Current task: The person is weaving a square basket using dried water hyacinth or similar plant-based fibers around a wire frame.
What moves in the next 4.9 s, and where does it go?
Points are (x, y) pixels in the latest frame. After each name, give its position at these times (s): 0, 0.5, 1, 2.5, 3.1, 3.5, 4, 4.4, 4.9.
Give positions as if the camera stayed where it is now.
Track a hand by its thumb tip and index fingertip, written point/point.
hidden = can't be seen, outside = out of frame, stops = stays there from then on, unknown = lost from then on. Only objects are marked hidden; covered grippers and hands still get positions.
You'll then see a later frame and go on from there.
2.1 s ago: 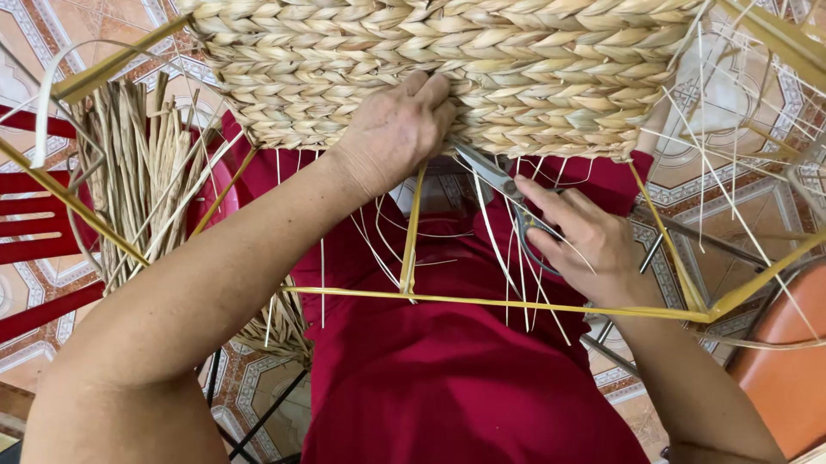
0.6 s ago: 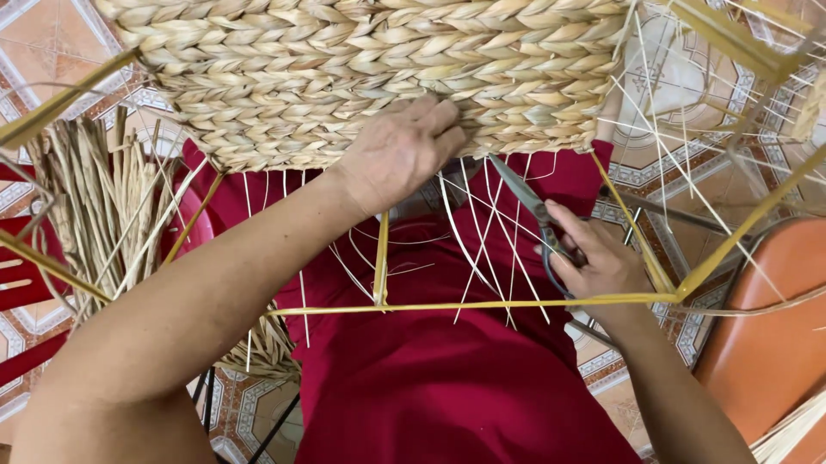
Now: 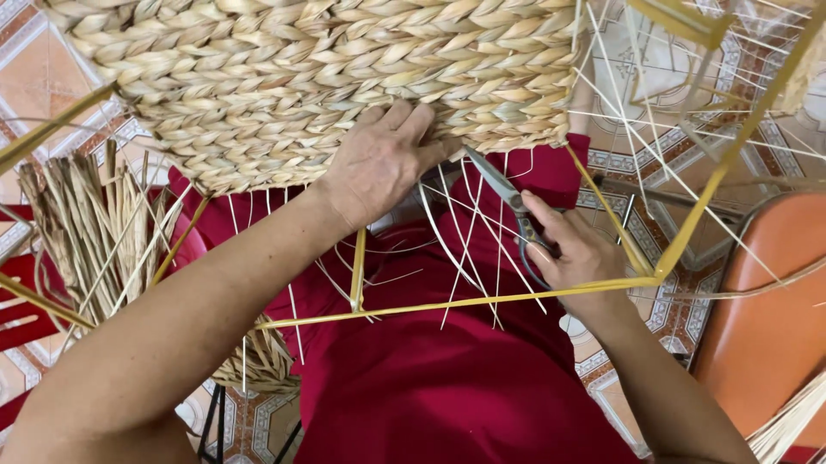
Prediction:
woven basket on yellow wire frame: (348, 97) (346, 79) (332, 67) (334, 67) (338, 58) (339, 53) (331, 50) (335, 49) (326, 52)
metal scissors: (519, 206) (529, 209) (488, 179) (438, 153) (463, 153) (475, 145) (466, 138) stops
left hand: (412, 155)/(455, 138) (404, 121)/(426, 113) (300, 11)/(309, 12) (367, 109)/(349, 93) (363, 57)/(358, 53) (385, 50)/(367, 46) (369, 55)/(358, 57) (378, 53)/(366, 58) (367, 67)/(350, 65)
right hand: (529, 244)/(528, 192) (531, 239)/(537, 192) (487, 217)/(498, 165) (459, 183)/(436, 141) (479, 176)/(470, 140) (488, 169)/(486, 131) (471, 175)/(477, 124) stops

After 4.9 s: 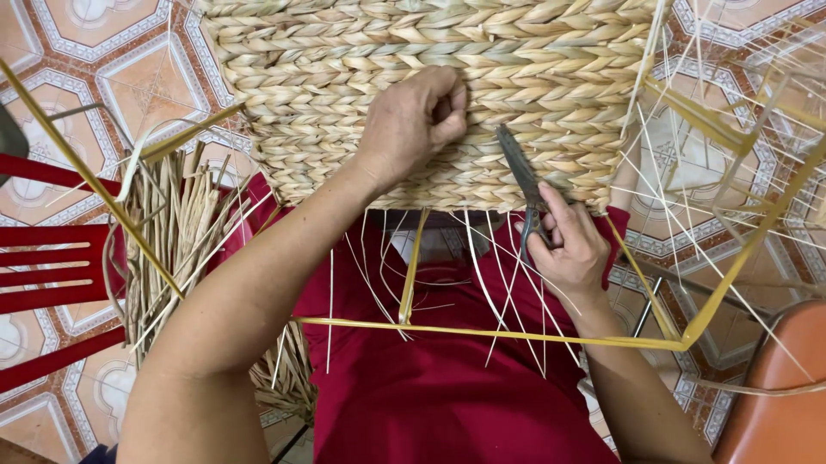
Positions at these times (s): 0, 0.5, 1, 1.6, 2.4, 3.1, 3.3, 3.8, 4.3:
left hand: (462, 118)/(450, 115) (428, 89)/(435, 90) (462, 120)/(449, 112) (458, 120)/(449, 118) (489, 131)/(468, 109) (466, 131)/(451, 121) (428, 105)/(436, 101) (456, 125)/(437, 116) (455, 125)/(443, 128)

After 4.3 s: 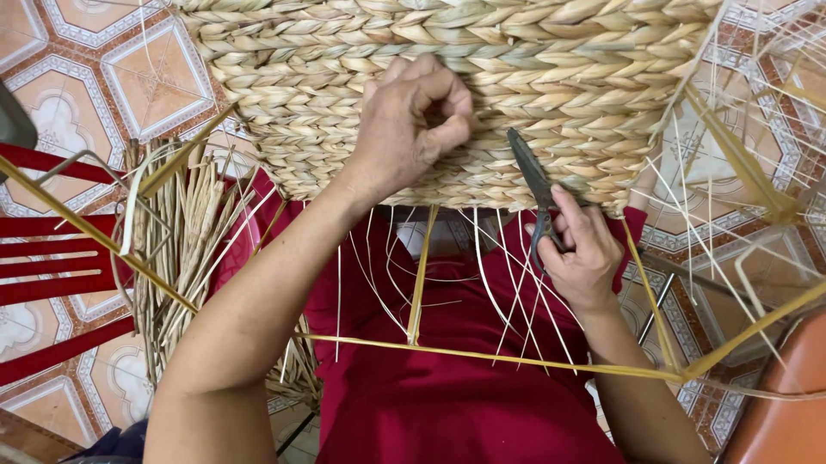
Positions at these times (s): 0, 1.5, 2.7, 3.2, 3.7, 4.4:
woven basket on yellow wire frame: (445, 101) (437, 103) (437, 103) (436, 100) (412, 104) (305, 137)
metal scissors: (542, 197) (532, 199) (513, 170) (526, 164) (511, 146) (505, 168)
left hand: (464, 121)/(452, 124) (268, 109)/(272, 103) (286, 132)/(292, 126) (348, 149)/(349, 143) (329, 152)/(331, 143) (80, 138)/(22, 102)
right hand: (537, 225)/(560, 188) (541, 226)/(544, 188) (526, 205)/(519, 162) (534, 201)/(531, 158) (528, 190)/(514, 140) (521, 202)/(513, 158)

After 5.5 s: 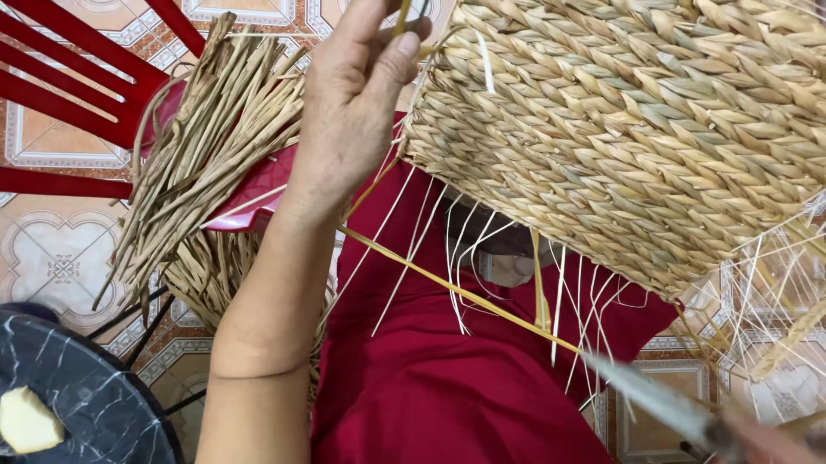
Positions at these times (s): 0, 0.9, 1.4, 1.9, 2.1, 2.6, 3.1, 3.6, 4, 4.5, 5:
woven basket on yellow wire frame: (607, 129) (609, 118) (609, 117) (609, 116) (612, 121) (611, 121) (612, 121) (613, 124) (619, 122) (623, 110) (632, 115)
metal scissors: hidden (492, 151) (501, 141) (504, 112) (500, 115) (495, 123) (486, 115) (486, 121) (547, 119) (619, 47) (659, 31)
left hand: (408, 39)/outside (390, 101)/(403, 85) (344, 77)/(350, 48) (392, 39)/(399, 22) (411, 59)/(412, 56) (429, 67)/(426, 62) (424, 70)/(417, 70) (385, 43)/(377, 24) (430, 69)/(436, 63) (402, 69)/(427, 45) (257, 53)/(249, 35)

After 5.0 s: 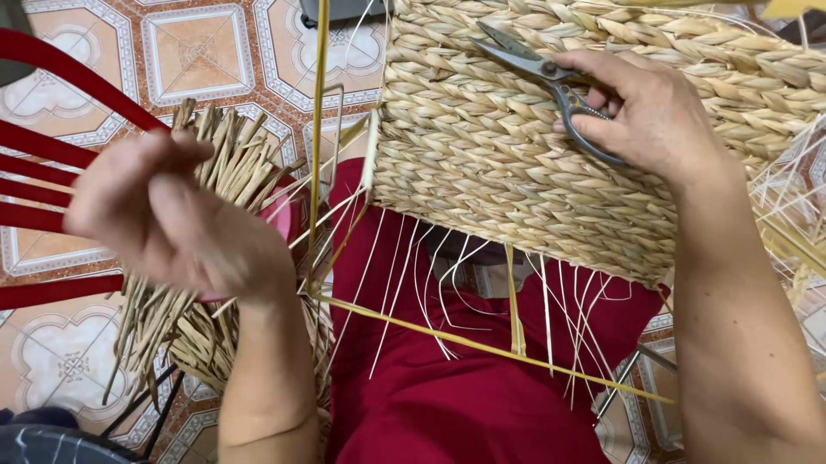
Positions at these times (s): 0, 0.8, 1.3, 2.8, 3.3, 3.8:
woven basket on yellow wire frame: (561, 135) (570, 141) (586, 146) (605, 193) (603, 184) (594, 173)
metal scissors: (551, 71) (555, 86) (554, 90) hidden outside outside
left hand: (193, 155)/(183, 144) (439, 47)/(451, 30) (481, 47)/(483, 42) (408, 126)/(416, 69) (356, 185)/(364, 141) (343, 226)/(339, 194)
right hand: (572, 123)/(562, 58) (574, 130)/(569, 71) (570, 135)/(562, 81) unknown

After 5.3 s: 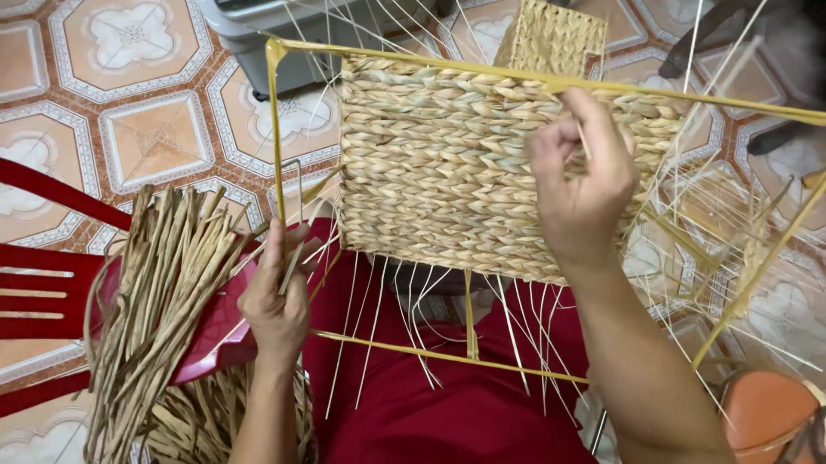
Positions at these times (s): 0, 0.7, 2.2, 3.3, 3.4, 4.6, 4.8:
woven basket on yellow wire frame: (490, 174) (484, 155) (468, 183) (478, 189) (483, 183) (477, 192) (476, 197)
left hand: (291, 266)/(275, 220) (288, 265)/(267, 223) (302, 159)/(287, 143) (319, 144)/(324, 144) (329, 127)/(314, 112) (332, 98)/(332, 122) (387, 127)/(385, 130)
right hand: (543, 123)/(551, 100) (357, 31)/(356, 24) (424, 361)/(416, 341) (434, 362)/(424, 338) (430, 367)/(420, 340) (436, 341)/(427, 319) (432, 344)/(422, 320)

